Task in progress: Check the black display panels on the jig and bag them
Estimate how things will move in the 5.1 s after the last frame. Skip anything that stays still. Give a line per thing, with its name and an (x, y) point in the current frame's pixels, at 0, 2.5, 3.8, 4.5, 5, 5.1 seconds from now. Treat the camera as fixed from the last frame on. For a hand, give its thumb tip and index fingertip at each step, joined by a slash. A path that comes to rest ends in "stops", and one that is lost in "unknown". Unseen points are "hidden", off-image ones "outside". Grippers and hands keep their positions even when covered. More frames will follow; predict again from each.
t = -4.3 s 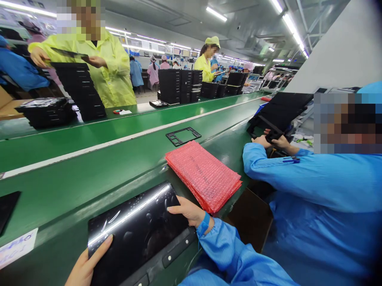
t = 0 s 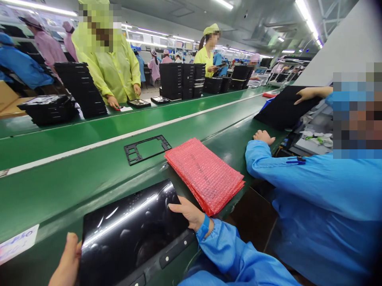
black display panel: (133, 234) (159, 191) (153, 231) (151, 231) (146, 235) (146, 236)
black plastic frame: (147, 149) (131, 249) hidden hidden hidden hidden
left hand: (81, 229)/(105, 226) (86, 259)/(95, 237) (100, 258)/(98, 245) (103, 260)/(98, 246) (97, 261)/(98, 244) (98, 263)/(99, 243)
right hand: (169, 207)/(164, 203) (181, 204)/(181, 189) (167, 222)/(171, 198) (167, 220)/(172, 200) (169, 221)/(165, 205) (170, 226)/(165, 204)

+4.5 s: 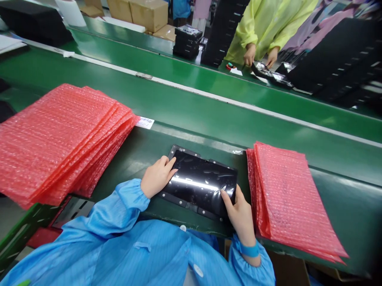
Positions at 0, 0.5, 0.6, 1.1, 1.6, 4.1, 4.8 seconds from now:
black display panel: (200, 182) (210, 179) (215, 179) (214, 183) (213, 187) (347, 136) (347, 136)
red bubble wrap bag: (292, 197) (292, 197) (292, 197) (292, 197) (292, 197) (292, 197) (262, 181)
left hand: (176, 169)/(175, 159) (175, 167)/(176, 158) (174, 168)/(176, 158) (176, 185)/(177, 158) (176, 168)/(176, 155) (224, 114)/(217, 110) (253, 173)/(257, 171)
right hand: (224, 191)/(232, 181) (222, 192)/(226, 179) (220, 196)/(227, 179) (212, 194)/(221, 177) (204, 167)/(206, 158) (316, 218)/(309, 209) (259, 202)/(277, 186)

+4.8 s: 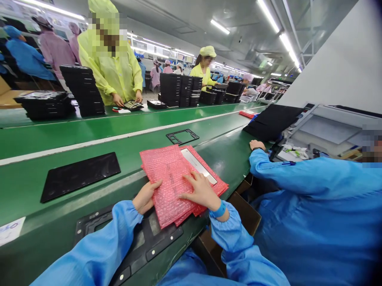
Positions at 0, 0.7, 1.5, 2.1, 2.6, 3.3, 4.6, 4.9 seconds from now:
red bubble wrap bag: (170, 183) (75, 242) hidden hidden hidden hidden hidden hidden
black display panel: hidden (136, 209) (143, 196) (122, 278) (117, 230) (122, 225) (139, 199) (148, 189)
black plastic frame: (183, 137) (183, 137) (183, 137) (183, 137) (183, 137) (183, 137) (116, 161) (63, 216)
right hand: (179, 197)/(183, 175) (151, 217)/(145, 196) (159, 200)/(161, 183) (143, 244)/(129, 234) unknown

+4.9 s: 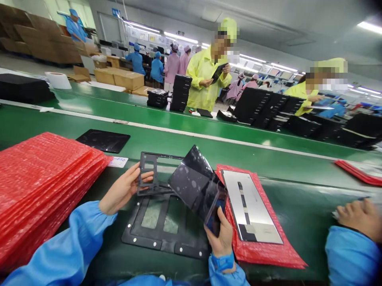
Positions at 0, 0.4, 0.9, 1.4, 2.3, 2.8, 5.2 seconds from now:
black display panel: (198, 189) (214, 176) (176, 203) (172, 211) (171, 212) (171, 212) (170, 190)
black plastic frame: (164, 174) (171, 208) hidden hidden hidden hidden hidden
left hand: (142, 171)/(143, 161) (143, 200)/(146, 189) (140, 183)/(158, 188) (148, 203)/(150, 193) (148, 204)/(148, 192) (148, 205)/(148, 194) (128, 182)/(138, 170)
right hand: (217, 205)/(213, 201) (227, 206)/(224, 203) (207, 214)/(207, 204) (196, 220)/(207, 204) (195, 222)/(208, 206) (196, 220)/(207, 206) (204, 218)/(204, 205)

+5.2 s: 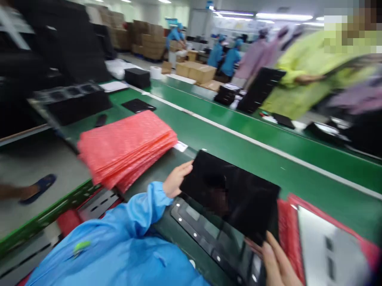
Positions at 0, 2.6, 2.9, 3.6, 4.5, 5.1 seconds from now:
black display panel: (230, 195) (247, 153) stops
black display panel: (331, 250) (361, 282) (370, 282) (237, 205) (238, 205) (239, 207)
left hand: (194, 167)/(202, 160) (221, 175)/(219, 172) (215, 183)/(214, 178) unknown
right hand: (262, 248)/(261, 232) outside outside (283, 256)/(267, 268) (259, 229)/(255, 218) (260, 229)/(255, 217)

